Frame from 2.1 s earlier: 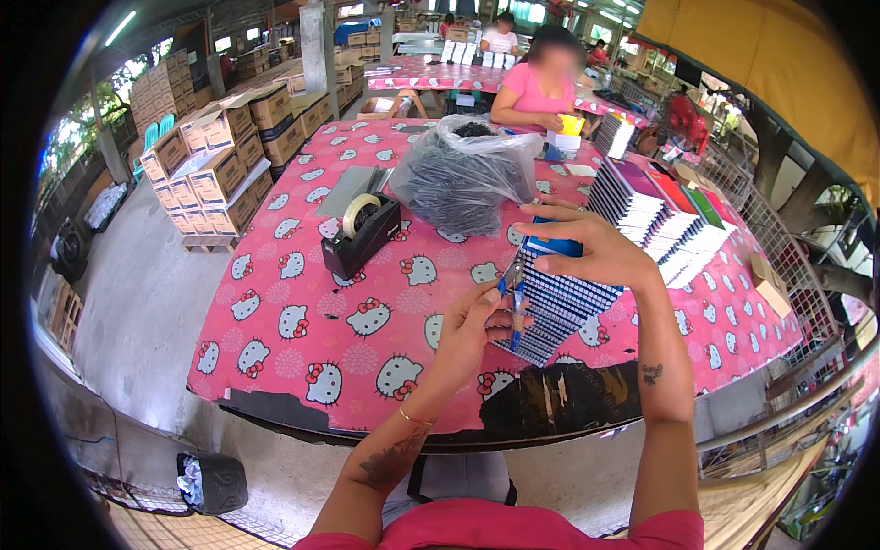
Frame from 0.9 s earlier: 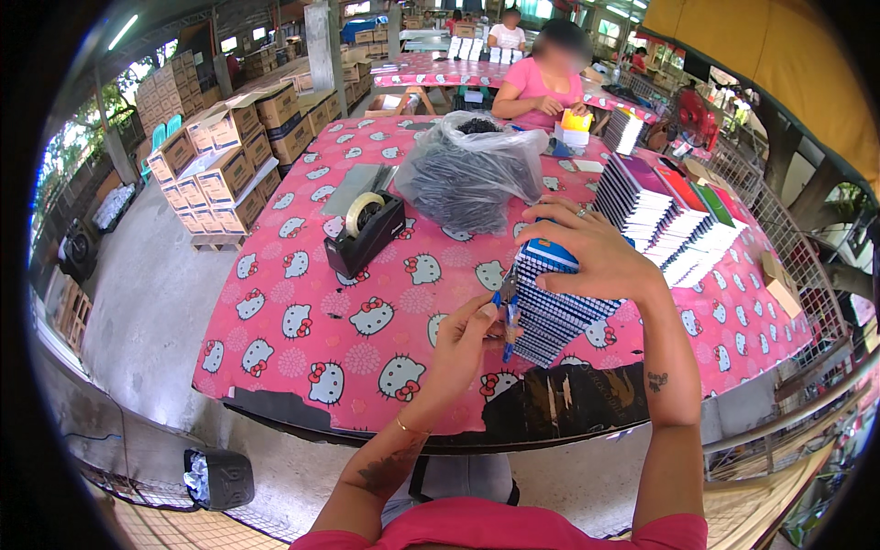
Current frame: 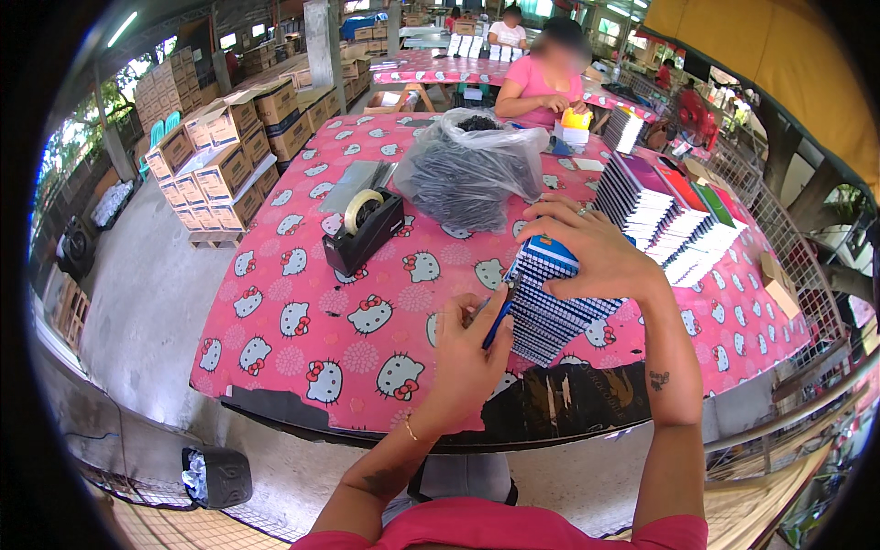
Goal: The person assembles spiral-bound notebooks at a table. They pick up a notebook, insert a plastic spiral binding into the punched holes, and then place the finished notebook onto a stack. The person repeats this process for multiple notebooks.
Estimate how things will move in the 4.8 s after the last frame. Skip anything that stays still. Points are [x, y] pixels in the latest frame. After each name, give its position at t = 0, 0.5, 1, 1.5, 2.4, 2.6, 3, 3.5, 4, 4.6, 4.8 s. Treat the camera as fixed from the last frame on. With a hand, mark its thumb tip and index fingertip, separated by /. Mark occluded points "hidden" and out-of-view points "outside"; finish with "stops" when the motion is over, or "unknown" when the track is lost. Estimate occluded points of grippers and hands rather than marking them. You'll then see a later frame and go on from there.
blue-handled pliers: [500, 309] [494, 314] [486, 314] [492, 322] [490, 324] [493, 324] [482, 324] [487, 329] [480, 330] [484, 334] [489, 334]
left hand: [497, 317]/[493, 294] [493, 317]/[489, 298] [485, 317]/[488, 299] [481, 319]/[491, 309] [474, 318]/[491, 323] [474, 318]/[492, 321] [480, 323]/[493, 325] [479, 323]/[492, 327] [484, 330]/[486, 313] [484, 334]/[493, 328] [476, 328]/[493, 328]

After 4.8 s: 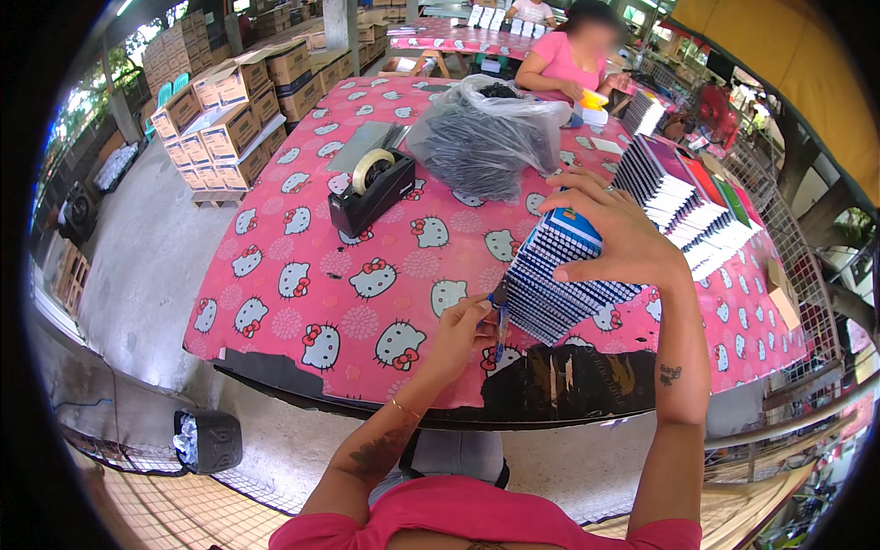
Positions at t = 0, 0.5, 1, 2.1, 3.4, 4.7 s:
blue-handled pliers: [498, 307] [496, 310] [487, 313] [488, 314] [482, 319] [485, 332]
left hand: [485, 300]/[502, 301] [485, 302]/[500, 303] [487, 306]/[492, 292] [488, 310]/[485, 297] [486, 317]/[487, 307] [477, 319]/[485, 323]

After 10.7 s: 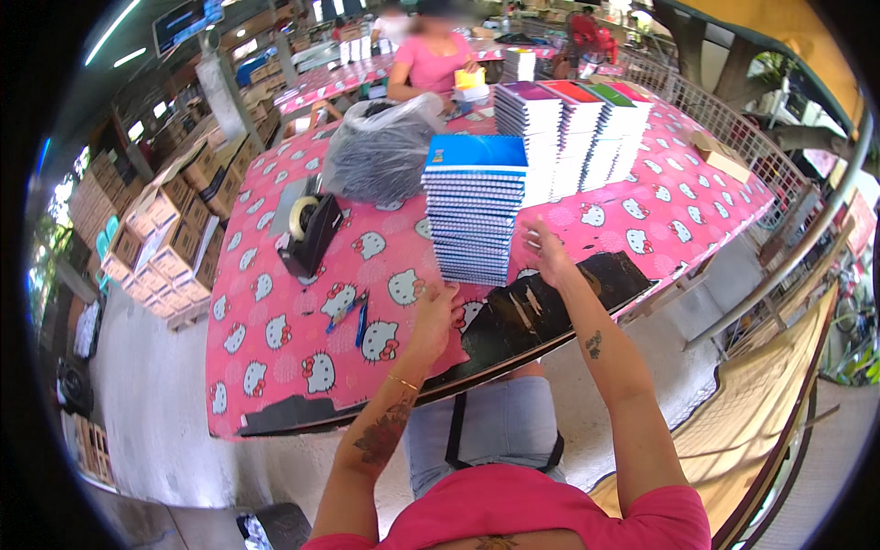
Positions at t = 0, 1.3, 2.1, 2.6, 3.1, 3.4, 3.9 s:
stack of blue spiral notebooks: [474, 206] [478, 230] [618, 203] [676, 186] [667, 153] [654, 138] [656, 134]
left hand: [450, 286]/[447, 280] [466, 263]/[474, 265] [590, 216]/[597, 225] [649, 191]/[646, 202] [647, 157]/[648, 171] [639, 141]/[640, 154] [663, 217]/[658, 218]
right hand: [538, 215]/[521, 223] [516, 220]/[496, 240] [642, 230]/[625, 232] [685, 211]/[673, 212] [674, 176]/[663, 181] [663, 165]/[654, 168] [663, 208]/[659, 206]

